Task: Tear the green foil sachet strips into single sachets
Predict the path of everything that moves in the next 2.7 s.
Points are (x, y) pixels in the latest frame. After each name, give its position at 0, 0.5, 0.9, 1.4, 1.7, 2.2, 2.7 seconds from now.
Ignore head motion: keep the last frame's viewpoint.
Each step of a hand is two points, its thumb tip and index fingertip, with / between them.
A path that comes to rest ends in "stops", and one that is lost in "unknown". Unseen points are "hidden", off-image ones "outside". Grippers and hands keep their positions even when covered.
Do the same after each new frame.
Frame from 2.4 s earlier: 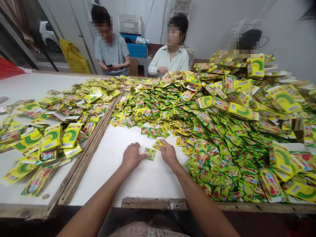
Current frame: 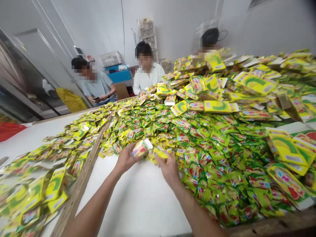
green foil sachet: (155, 158) (151, 173) (150, 173) (148, 173) hidden hidden hidden
yellow foil sachet: (160, 153) (153, 167) (150, 165) hidden hidden hidden hidden
yellow watermelon-print carton: (141, 149) (139, 177) (138, 183) (138, 184) (135, 190) (51, 175) hidden
left hand: (142, 156)/(139, 143) (137, 185)/(141, 169) (139, 180)/(141, 171) (138, 175)/(138, 170) (135, 175)/(136, 170) (56, 162)/(49, 164) (117, 131)/(113, 132)
right hand: (153, 155)/(153, 153) (149, 170)/(149, 170) (147, 171)/(149, 169) (148, 172)/(146, 170) (139, 178)/(138, 177) (144, 169)/(145, 171) (143, 167)/(144, 172)

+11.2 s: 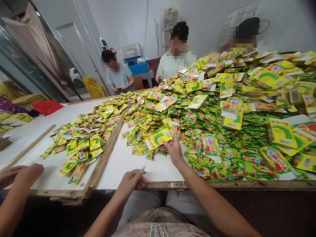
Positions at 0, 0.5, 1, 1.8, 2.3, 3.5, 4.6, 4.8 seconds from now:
yellow watermelon-print carton: (159, 138) (133, 150) (137, 154) (135, 155) (133, 160) (128, 162) (132, 161) (131, 163)
yellow foil sachet: hidden hidden hidden (147, 145) (145, 151) (137, 154) hidden hidden
green foil sachet: hidden hidden hidden (146, 162) (146, 162) (151, 147) (140, 153) (140, 155)
left hand: (144, 169)/(144, 178) (135, 153)/(134, 150) (144, 158)/(134, 149) (135, 154)/(137, 154) (134, 156)/(138, 155) (131, 159)/(132, 158) (137, 158)/(139, 155) (136, 159)/(138, 156)
right hand: (162, 142)/(167, 136) (163, 145)/(162, 139) (155, 142)/(154, 142) (150, 140)/(152, 142) (146, 146)/(147, 148) (154, 155)/(153, 156) (143, 154)/(144, 152) (142, 156)/(144, 154)

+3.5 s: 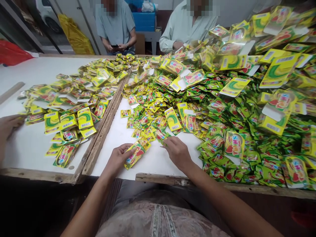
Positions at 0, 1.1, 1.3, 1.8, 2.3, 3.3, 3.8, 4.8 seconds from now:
yellow watermelon-print carton: (134, 155) (141, 156) (140, 158) (139, 158) (90, 129) (86, 135) stops
yellow watermelon-print carton: (173, 120) (173, 120) (173, 120) (173, 120) (172, 120) (145, 160) (140, 156) (133, 155)
green foil sachet: (161, 136) (150, 144) (150, 147) hidden hidden hidden hidden hidden
yellow foil sachet: hidden hidden hidden hidden hidden hidden (151, 132) (144, 136)
left hand: (137, 150)/(136, 147) (146, 151)/(146, 145) (145, 153)/(145, 147) (146, 151)/(145, 147) (109, 126)/(105, 124) (146, 152)/(142, 151) (141, 150)/(139, 148) (135, 147)/(134, 146)
right hand: (164, 147)/(162, 147) (153, 146)/(154, 143) (152, 148)/(154, 145) (149, 151)/(148, 141) (173, 129)/(175, 122) (164, 146)/(165, 141) unknown

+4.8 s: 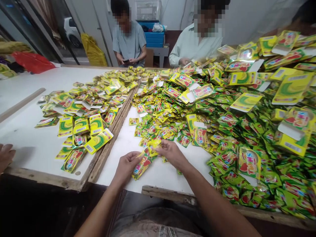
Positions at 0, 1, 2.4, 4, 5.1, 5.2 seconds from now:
yellow watermelon-print carton: (99, 141) (99, 141) (86, 113) hidden hidden hidden
yellow watermelon-print carton: (200, 135) (200, 135) (200, 135) (200, 135) (177, 144) (175, 145)
yellow foil sachet: (154, 146) (152, 154) hidden hidden hidden hidden
yellow foil sachet: hidden hidden (171, 157) (157, 151) (181, 148) (184, 148)
green foil sachet: hidden hidden hidden (175, 148) (180, 152) (181, 153)
left hand: (144, 157)/(142, 155) (148, 160)/(147, 154) (98, 123)/(97, 113) (161, 149)/(154, 153) (170, 143)/(167, 145) (171, 144)/(169, 144)
right hand: (157, 147)/(160, 149) (153, 153)/(154, 155) unknown

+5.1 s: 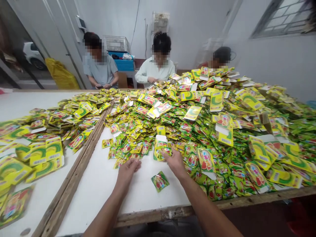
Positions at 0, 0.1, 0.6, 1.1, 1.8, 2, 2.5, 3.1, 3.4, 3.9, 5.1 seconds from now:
yellow watermelon-print carton: (150, 157) (148, 158) (140, 176) (137, 180) (134, 183) (132, 186) (132, 186) (131, 188) (132, 190) (57, 150) hidden
yellow watermelon-print carton: (161, 131) (161, 131) (161, 131) (161, 131) (161, 131) (161, 131) (161, 131) (161, 131) (161, 131) (161, 135) (121, 177)
yellow foil sachet: (156, 160) (158, 159) (147, 162) (143, 169) hidden hidden hidden hidden hidden hidden hidden
green foil sachet: (153, 165) (153, 165) (153, 157) (148, 161) (148, 163) (146, 172) (142, 171) hidden hidden hidden hidden
left hand: (141, 158)/(141, 161) (142, 159)/(142, 160) (139, 168)/(140, 167) (141, 175)/(140, 167) (137, 175)/(137, 170) (136, 177)/(138, 172) (136, 178)/(137, 171) (136, 179)/(136, 172) (137, 181)/(139, 174) (77, 154)/(63, 148) (118, 178)/(117, 172)

